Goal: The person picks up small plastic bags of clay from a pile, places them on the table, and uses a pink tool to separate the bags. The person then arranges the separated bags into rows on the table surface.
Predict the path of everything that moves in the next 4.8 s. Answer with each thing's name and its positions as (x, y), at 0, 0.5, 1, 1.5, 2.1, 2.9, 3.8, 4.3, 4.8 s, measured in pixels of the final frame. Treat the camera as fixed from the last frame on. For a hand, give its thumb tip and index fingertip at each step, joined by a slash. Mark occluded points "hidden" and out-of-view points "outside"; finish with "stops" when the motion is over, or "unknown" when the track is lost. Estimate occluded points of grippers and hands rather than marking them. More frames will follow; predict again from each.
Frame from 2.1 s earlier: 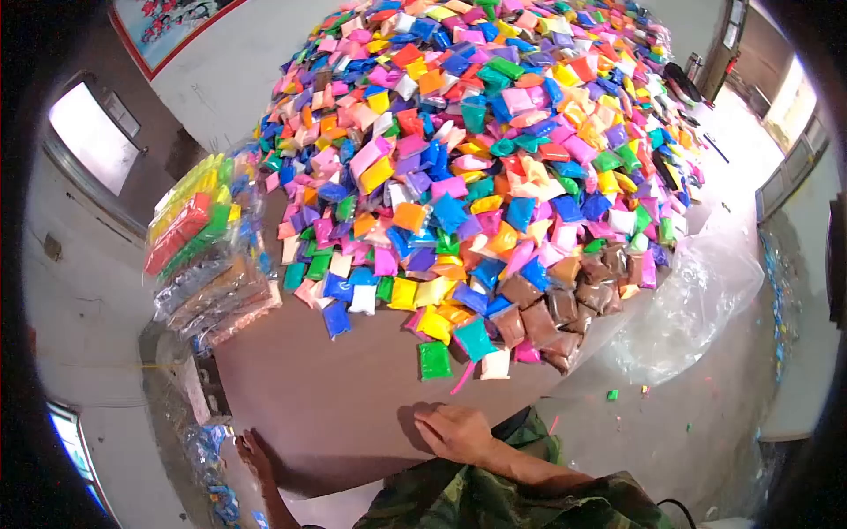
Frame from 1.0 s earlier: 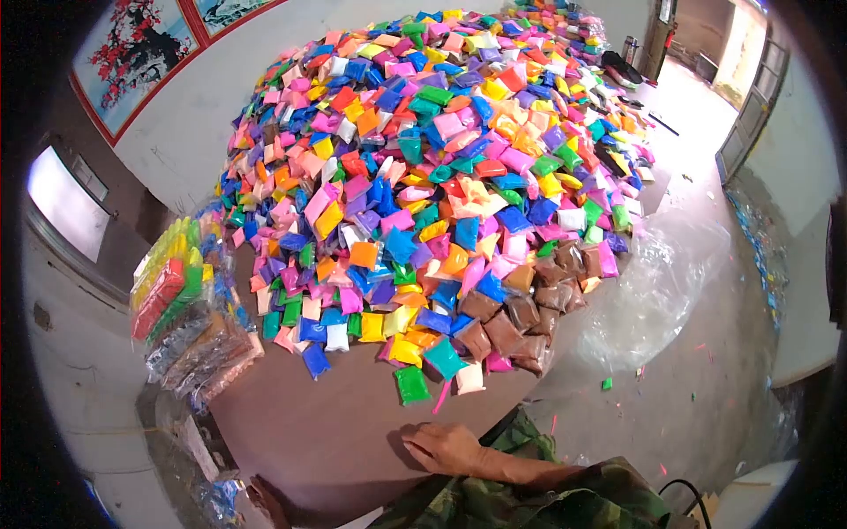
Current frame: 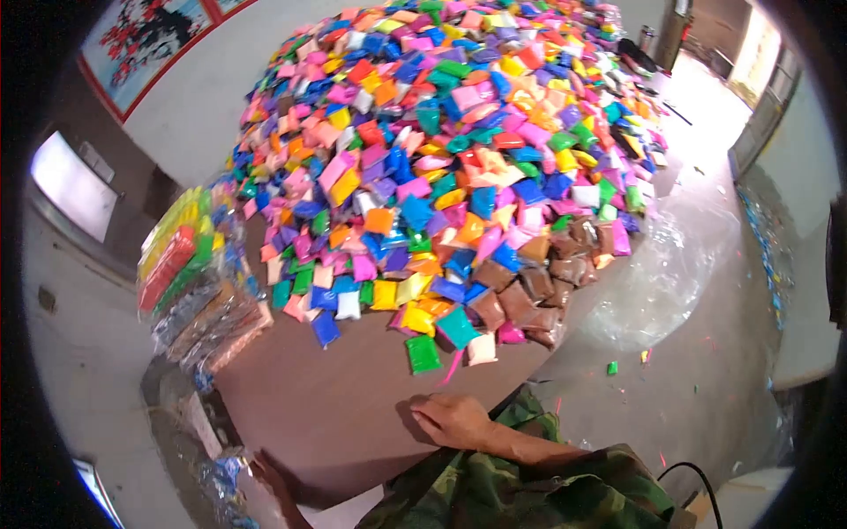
pale peach clay bag: (306, 305) (306, 305) (306, 305) (306, 305) (306, 305) (306, 305) (318, 379) (328, 419) (380, 428)
pale peach clay bag: (323, 276) (323, 276) (323, 276) (323, 276) (323, 276) (323, 276) (338, 376) (364, 400) (364, 400)
dark blue clay bag: (326, 328) (326, 328) (326, 328) (359, 329) (392, 330) stops
dark blue clay bag: (324, 299) (324, 299) (324, 299) (324, 299) (331, 303) (377, 305) (372, 311) stops
white clay bag: (348, 305) (348, 305) (348, 305) (348, 305) (348, 305) (396, 306) stops
sky blue clay bag: (345, 284) (345, 284) (345, 284) (345, 284) (345, 284) (369, 282) (353, 296) stops
left hand: (254, 454)/(257, 459) (259, 455)/(263, 463) (314, 373)/(293, 363) (369, 342)/(351, 324) (324, 303)/(312, 298) (379, 310)/(367, 297) (345, 399)/(339, 385) (341, 433)/(330, 421) (363, 433)/(366, 421)
right hand: (418, 420)/(415, 408) (417, 416)/(414, 408) (419, 415)/(414, 404) (418, 415)/(412, 403) (422, 415)/(415, 402) (421, 416)/(415, 403) (417, 414)/(413, 404) (418, 413)/(414, 405) (384, 437)/(376, 423)

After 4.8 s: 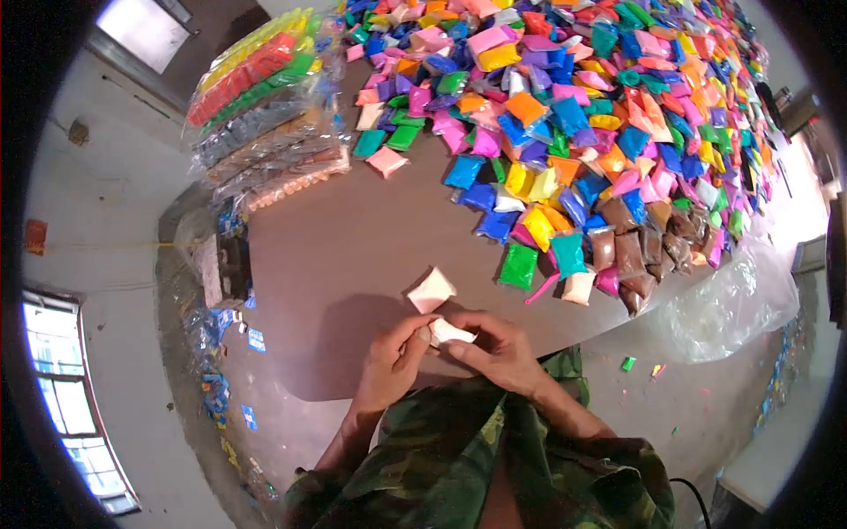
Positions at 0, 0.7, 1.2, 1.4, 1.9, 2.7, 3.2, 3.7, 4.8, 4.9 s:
pale peach clay bag: (450, 332) (468, 343) (468, 333) (471, 335) (471, 340) (467, 341) (461, 353) (459, 362) (422, 396) (423, 408)
left hand: (429, 331)/(435, 318) (453, 338)/(447, 332) (451, 334)/(446, 327) (455, 341)/(451, 332) (452, 345)/(450, 340) (454, 350)/(447, 334) (453, 345)/(449, 333) (451, 345)/(452, 339) (423, 382)/(417, 374) (429, 391)/(422, 380)
right hand: (454, 344)/(449, 323) (464, 343)/(458, 332) (468, 342)/(462, 337) (468, 344)/(464, 335) (470, 340)/(466, 330) (469, 340)/(467, 328) (464, 345)/(460, 331) (464, 347)/(462, 342) (430, 392)/(425, 384) (432, 400)/(428, 391)

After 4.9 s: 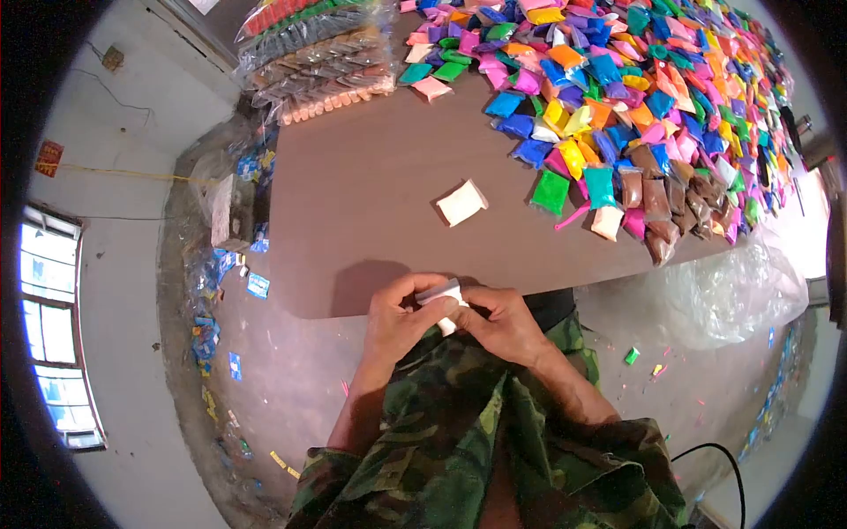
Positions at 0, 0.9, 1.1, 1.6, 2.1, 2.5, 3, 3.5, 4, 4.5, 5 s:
pale peach clay bag: (445, 304) (395, 196) stops
pale peach clay bag: (461, 202) (461, 202) (461, 202) (461, 202) (461, 202) (461, 202) (464, 200) (490, 258) (479, 267) stops
left hand: (449, 298)/(442, 287) (371, 175)/(362, 159) (388, 176)/(378, 157) (387, 176)/(375, 158) (363, 169)/(358, 158) (377, 172)/(368, 161) (466, 198)/(459, 178) (488, 247)/(490, 237) (481, 253)/(480, 241) (476, 263)/(468, 249) (477, 268)/(469, 251)
right hand: (451, 311)/(447, 303) (513, 259)/(513, 250) (515, 262)/(515, 250) (511, 262)/(511, 251) (511, 267)/(512, 255) (510, 263)/(511, 251) (512, 261)/(513, 250) (495, 257)/(498, 233) (493, 257)/(498, 254) (496, 251)/(502, 252) (498, 248)/(496, 247)

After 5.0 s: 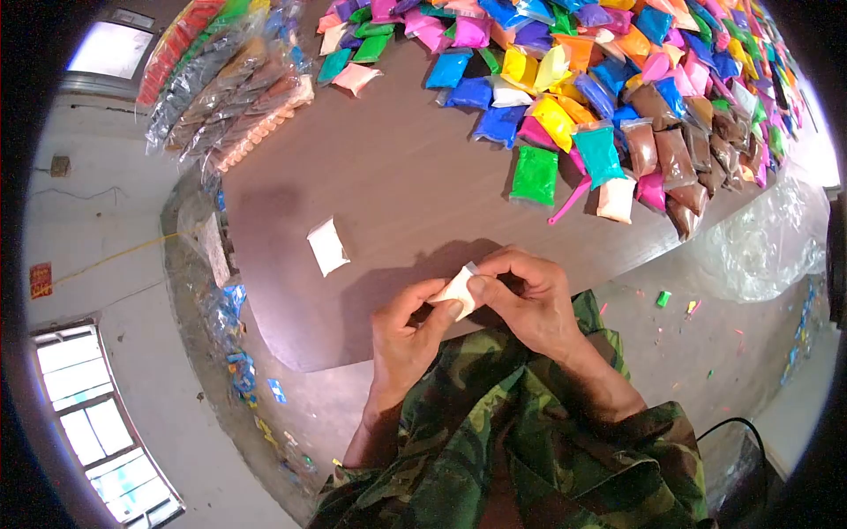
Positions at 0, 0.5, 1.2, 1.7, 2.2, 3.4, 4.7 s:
pale peach clay bag: (457, 291) (457, 291) (534, 273) (594, 279) (508, 270) (501, 272) (501, 278)
pink plastic tool: (569, 201) (569, 201) (569, 201) (545, 237) (453, 302) (457, 267) (485, 267)
left hand: (456, 304)/(444, 282) (449, 303)/(438, 283) (503, 284)/(495, 259) (530, 299)/(524, 264) (451, 344)/(438, 331) (441, 299)/(441, 282) (469, 283)/(467, 272)
right hand: (474, 281)/(474, 276) (485, 282)/(475, 276) (559, 275)/(561, 254) (621, 278)/(623, 262) (521, 286)/(529, 260) (506, 306)/(502, 269) (508, 302)/(499, 275)

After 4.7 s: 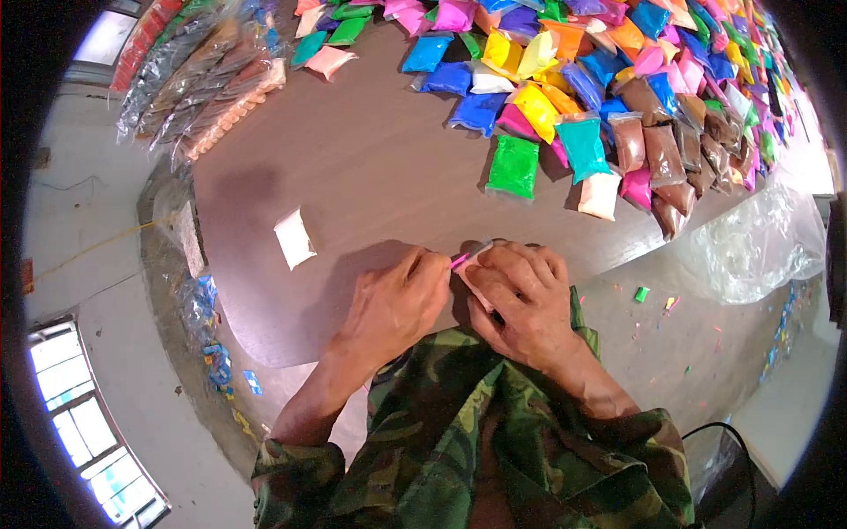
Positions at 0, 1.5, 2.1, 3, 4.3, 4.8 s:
pale peach clay bag: (475, 274) (474, 270) (477, 278) (477, 273) (344, 224) (323, 222)
pink plastic tool: (458, 262) (464, 265) (464, 266) (432, 260) (278, 301) (280, 299)
left hand: (441, 279)/(438, 268) (445, 283)/(441, 278) (444, 277)/(441, 270) (423, 275)/(419, 273) (283, 313)/(281, 310) (286, 310)/(281, 308)
right hand: (482, 300)/(472, 272) (480, 300)/(471, 273) (477, 309)/(479, 273) (484, 307)/(487, 288) (355, 252)/(342, 240) (327, 244)/(311, 230)

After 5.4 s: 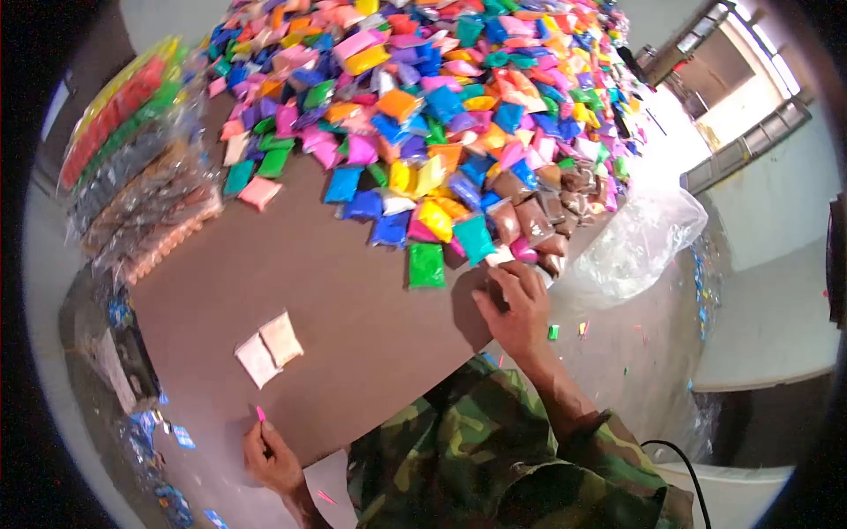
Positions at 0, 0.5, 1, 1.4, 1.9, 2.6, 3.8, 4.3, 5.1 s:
pale peach clay bag: (499, 257) (500, 261) (494, 286) (390, 351) (378, 339) (377, 335) (379, 337) (389, 341) (393, 345)
pink plastic tool: (261, 414) (254, 412) (256, 413) (253, 412) (259, 410) (366, 345) (367, 312) (377, 327) (363, 337)
left hand: (263, 425)/(260, 421) (258, 421)/(255, 421) (258, 421)/(254, 419) (259, 421)/(252, 421) (265, 421)/(259, 418) (359, 358)/(356, 353) (362, 322)/(355, 323) (369, 343)/(369, 337) (361, 352)/(354, 352)
right hand: (482, 292)/(492, 271) (508, 279)/(519, 263) (523, 295)/(517, 291) (415, 351)/(414, 332) (407, 388)/(390, 349) (397, 374)/(380, 345) (393, 370)/(385, 345) (407, 369)/(400, 350) (408, 371)/(399, 346)

